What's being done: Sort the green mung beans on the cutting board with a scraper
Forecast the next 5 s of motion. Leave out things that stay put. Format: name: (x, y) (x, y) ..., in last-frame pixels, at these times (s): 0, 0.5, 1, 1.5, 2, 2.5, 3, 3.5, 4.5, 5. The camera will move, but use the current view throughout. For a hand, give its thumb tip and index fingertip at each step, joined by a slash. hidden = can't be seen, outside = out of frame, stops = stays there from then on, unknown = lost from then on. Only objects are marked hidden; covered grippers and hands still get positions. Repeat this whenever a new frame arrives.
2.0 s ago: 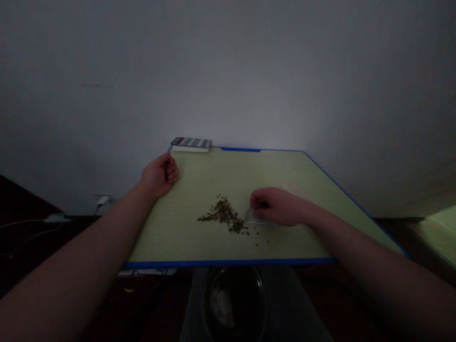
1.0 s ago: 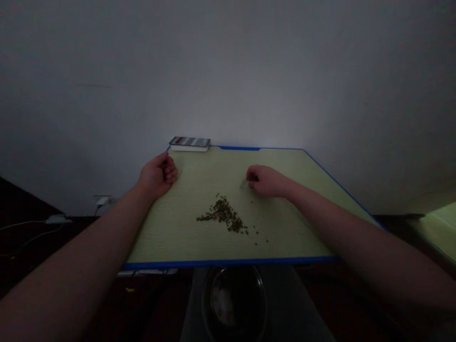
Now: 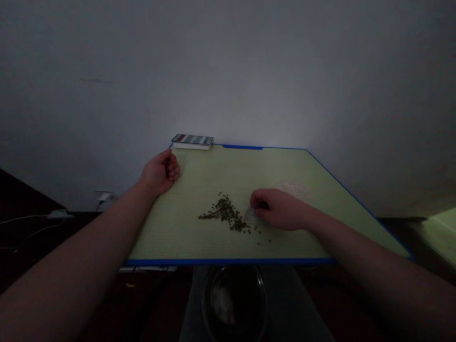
clear plastic protractor scraper: (254, 216) (251, 213) (250, 215) (249, 216) (253, 221) (253, 227) (261, 230) (253, 226) (276, 237) (260, 234)
right hand: (260, 212)/(254, 210) (258, 211)/(255, 209) (258, 213)/(254, 212) (256, 213)/(252, 212) (260, 216)/(256, 214) (262, 221)/(258, 220) (269, 227)/(267, 227) (261, 226)/(258, 225) (283, 234)/(278, 231) (267, 234)/(263, 232)

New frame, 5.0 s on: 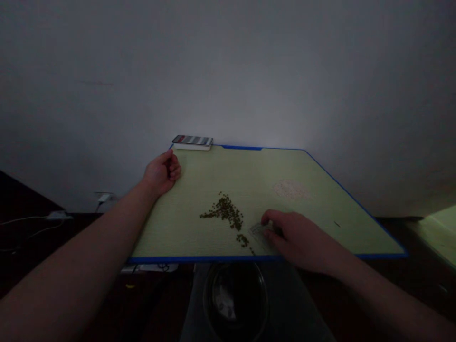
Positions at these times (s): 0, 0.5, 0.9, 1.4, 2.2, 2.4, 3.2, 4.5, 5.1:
clear plastic protractor scraper: (260, 233) (242, 230) (243, 246) (233, 225) (260, 239) (259, 225) (257, 230) (248, 230) (247, 232)
right hand: (267, 232)/(262, 230) (249, 227)/(245, 228) (251, 240)/(246, 242) (250, 231)/(239, 229) (274, 239)/(260, 240) (277, 230)/(261, 228) (272, 244)/(255, 234) (264, 246)/(248, 235) (264, 245)/(248, 236)

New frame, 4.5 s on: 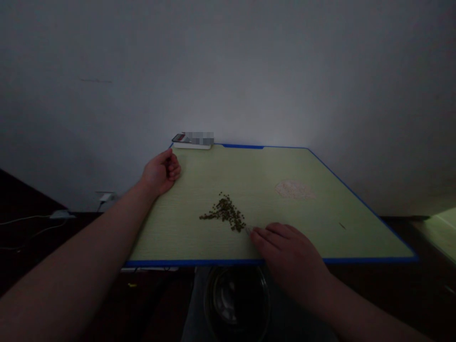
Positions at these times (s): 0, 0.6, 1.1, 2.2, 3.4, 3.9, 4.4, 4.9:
clear plastic protractor scraper: (250, 232) (249, 234) (258, 224) (248, 224) (246, 222) (249, 220) (249, 226) (252, 223)
right hand: (267, 248)/(250, 237) (267, 248)/(250, 238) (273, 240)/(255, 229) (263, 237)/(247, 228) (263, 235)/(247, 226) (265, 232)/(250, 223) (266, 235)/(248, 227) (269, 235)/(251, 226)

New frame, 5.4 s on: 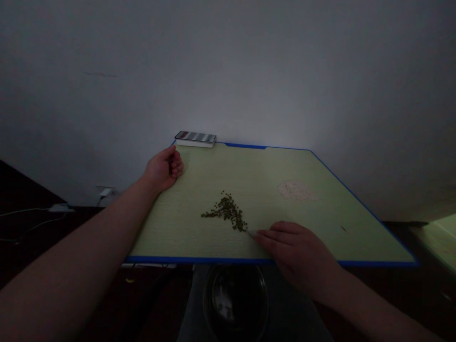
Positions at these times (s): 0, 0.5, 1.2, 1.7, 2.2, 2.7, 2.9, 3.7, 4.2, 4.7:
clear plastic protractor scraper: (253, 234) (254, 231) (250, 233) (249, 221) (249, 230) (260, 217) (254, 218) (247, 219) (245, 210) (258, 210)
right hand: (276, 246)/(254, 237) (275, 245)/(254, 235) (270, 247)/(249, 236) (266, 229)/(249, 223) (266, 243)/(247, 235) (272, 232)/(258, 221) (268, 233)/(254, 222) (265, 229)/(248, 223) (260, 222)/(246, 213) (271, 223)/(256, 215)

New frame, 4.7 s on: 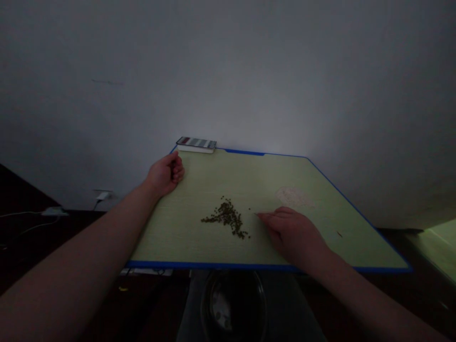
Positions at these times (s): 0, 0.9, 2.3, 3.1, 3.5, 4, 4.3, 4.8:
clear plastic protractor scraper: (257, 215) (262, 194) (259, 232) (249, 221) (269, 195) (249, 184) (264, 184) (249, 205)
right hand: (270, 228)/(255, 220) (269, 197)/(259, 194) (276, 241)/(255, 234) (263, 231)/(247, 224) (277, 200)/(273, 202) (255, 186)/(251, 185) (271, 186)/(266, 184) (253, 202)/(244, 200)

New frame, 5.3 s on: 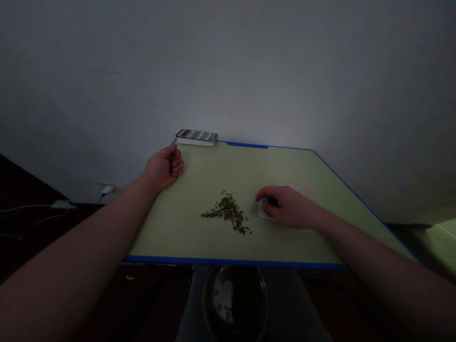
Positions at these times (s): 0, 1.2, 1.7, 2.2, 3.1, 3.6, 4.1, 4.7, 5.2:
clear plastic protractor scraper: (260, 211) (252, 220) (257, 222) (254, 236) (252, 248) (253, 244) (258, 229) (251, 226) (247, 235)
right hand: (266, 206)/(257, 203) (258, 214)/(246, 213) (264, 216)/(252, 216) (261, 229)/(251, 229) (259, 242)/(253, 244) (262, 245)/(251, 242) (264, 223)/(256, 222) (257, 221)/(248, 220) (252, 229)/(240, 229)

